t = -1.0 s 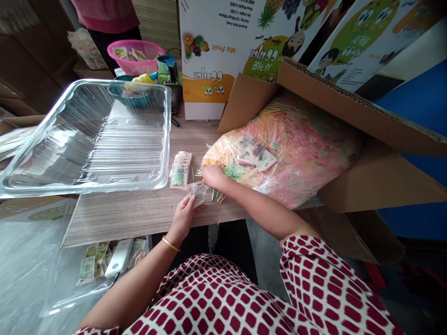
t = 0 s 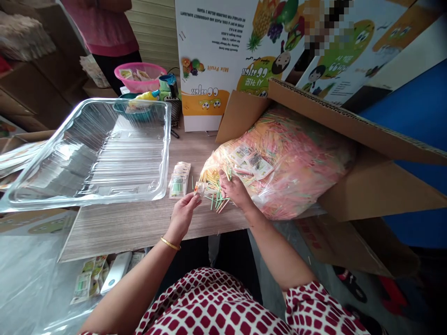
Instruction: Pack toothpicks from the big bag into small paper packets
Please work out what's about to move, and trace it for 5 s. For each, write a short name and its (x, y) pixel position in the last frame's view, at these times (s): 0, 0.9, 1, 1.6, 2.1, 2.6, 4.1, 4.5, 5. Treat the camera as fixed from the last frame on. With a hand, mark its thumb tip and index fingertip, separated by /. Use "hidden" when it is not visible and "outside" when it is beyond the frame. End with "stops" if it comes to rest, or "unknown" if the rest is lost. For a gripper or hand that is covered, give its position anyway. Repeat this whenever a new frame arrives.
small printed paper packet: (205, 190) (206, 193) (205, 190) (206, 198) (203, 194) (214, 197) (214, 200) (214, 201) (209, 199)
bunch of colored toothpicks: (217, 174) (216, 187) (215, 186) (219, 193) (229, 191) (226, 183) (218, 191) (216, 193) (208, 197)
left hand: (201, 195)/(203, 194) (204, 193)/(209, 196) (203, 193)/(209, 196) (204, 197)/(209, 200) (200, 196)/(205, 197) (210, 201)/(216, 197) (208, 199)/(214, 197) (211, 203)/(217, 199) (204, 196)/(212, 194)

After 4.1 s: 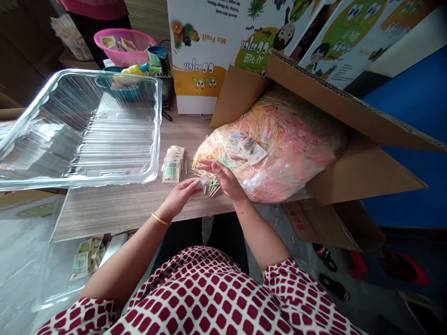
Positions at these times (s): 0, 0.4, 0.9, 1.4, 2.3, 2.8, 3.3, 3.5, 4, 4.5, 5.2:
small printed paper packet: (206, 181) (207, 182) (201, 180) (202, 182) (170, 176) stops
bunch of colored toothpicks: (210, 173) (209, 175) (201, 180) hidden hidden hidden hidden hidden hidden hidden hidden
left hand: (200, 181)/(206, 180) (204, 185)/(209, 182) (197, 178)/(205, 177) (203, 188)/(207, 182) (189, 198)/(180, 181) (189, 197)/(179, 180) (186, 196)/(179, 181) (185, 196)/(180, 181) (191, 196)/(184, 182) (181, 197)/(182, 188) (194, 199)/(196, 187)
right hand: (210, 165)/(196, 162) (205, 164)/(195, 163) (204, 172)/(199, 160) (204, 169)/(199, 165) (189, 161)/(190, 163) unknown

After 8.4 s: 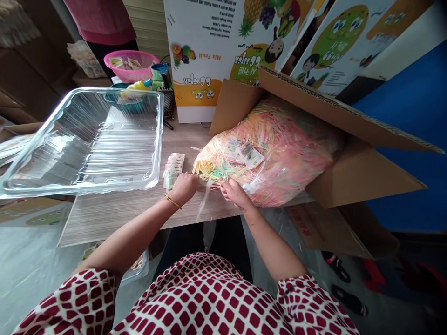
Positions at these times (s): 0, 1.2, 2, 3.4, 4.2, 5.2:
small printed paper packet: hidden hidden hidden (227, 148) (216, 150) (211, 177)
bunch of colored toothpicks: (219, 183) (223, 171) (213, 189) hidden hidden (225, 171)
left hand: (197, 180)/(195, 185) (219, 191)/(215, 202) (212, 170)/(218, 173) (215, 155)/(219, 151) (216, 149)/(212, 153) (207, 174)/(213, 176)
right hand: (218, 176)/(223, 186) (226, 160)/(223, 173) (203, 179)/(208, 185) (230, 165)/(230, 157) (239, 160)/(239, 157) (218, 168)/(220, 171)

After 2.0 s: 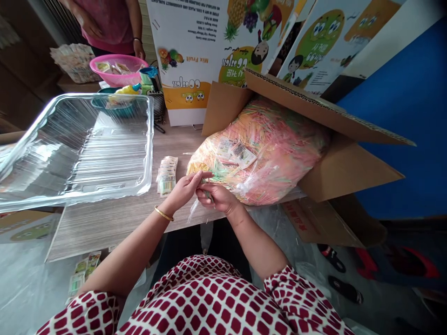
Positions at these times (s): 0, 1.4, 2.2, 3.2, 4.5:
small printed paper packet: hidden (220, 149) (210, 151) (204, 179) (204, 182)
bunch of colored toothpicks: (207, 191) hidden hidden (217, 173) (228, 163)
left hand: (205, 172)/(211, 175) (207, 157)/(211, 153) (208, 151)/(205, 155) (200, 177)/(206, 178) (200, 182)/(205, 182)
right hand: (196, 182)/(201, 188) (223, 166)/(223, 158) (232, 161)/(231, 158) (211, 170)/(213, 173) (234, 152)/(225, 169)

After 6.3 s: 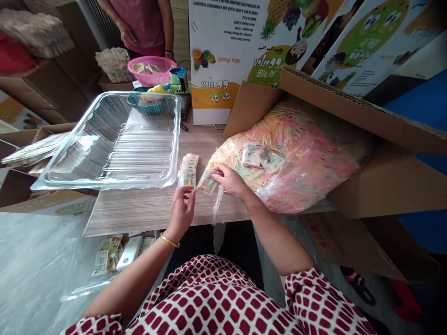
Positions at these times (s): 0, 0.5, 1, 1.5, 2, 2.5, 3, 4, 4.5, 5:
small printed paper packet: (208, 181) (185, 178) stops
small printed paper packet: hidden hidden (253, 153) (253, 153) (251, 155) (252, 154) (210, 186) (201, 199) stops
left hand: (195, 193)/(195, 189) (202, 201)/(196, 185) (209, 207)/(210, 195) (215, 214)/(219, 206) (218, 205)/(226, 198) (212, 199)/(215, 193) (214, 191)/(218, 194) (200, 199)/(204, 199) (198, 198)/(204, 198) (197, 196)/(200, 196)
right hand: (213, 176)/(211, 176) (206, 186)/(205, 191) (233, 190)/(231, 191) (257, 156)/(252, 159) (243, 162)/(249, 152) (252, 160)/(251, 163) (219, 200)/(217, 200) (209, 169)/(215, 163) (218, 162)/(218, 160) (228, 169)/(227, 168)

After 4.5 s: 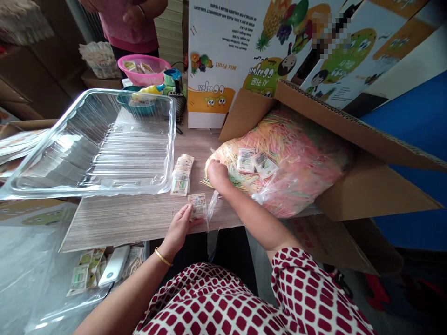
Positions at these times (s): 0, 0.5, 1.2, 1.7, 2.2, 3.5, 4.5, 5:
small printed paper packet: (198, 206) (196, 206) (220, 189) (194, 178) (216, 191) (225, 194) (225, 194) (216, 193)
bunch of colored toothpicks: hidden hidden (209, 219) (222, 184) (239, 183) (247, 182) (234, 186) (229, 191)
left hand: (194, 204)/(199, 204) (193, 203)/(196, 202) (215, 183)/(217, 188) (191, 173)/(198, 174) (212, 186)/(216, 187) (221, 195)/(223, 195) (221, 194)/(223, 194) (211, 192)/(213, 192)
right hand: (214, 167)/(213, 165) (223, 174)/(222, 173) (196, 212)/(200, 220) (212, 188)/(210, 192) (234, 178)/(234, 189) (259, 170)/(247, 186) (232, 176)/(216, 179) (235, 190)/(231, 190)

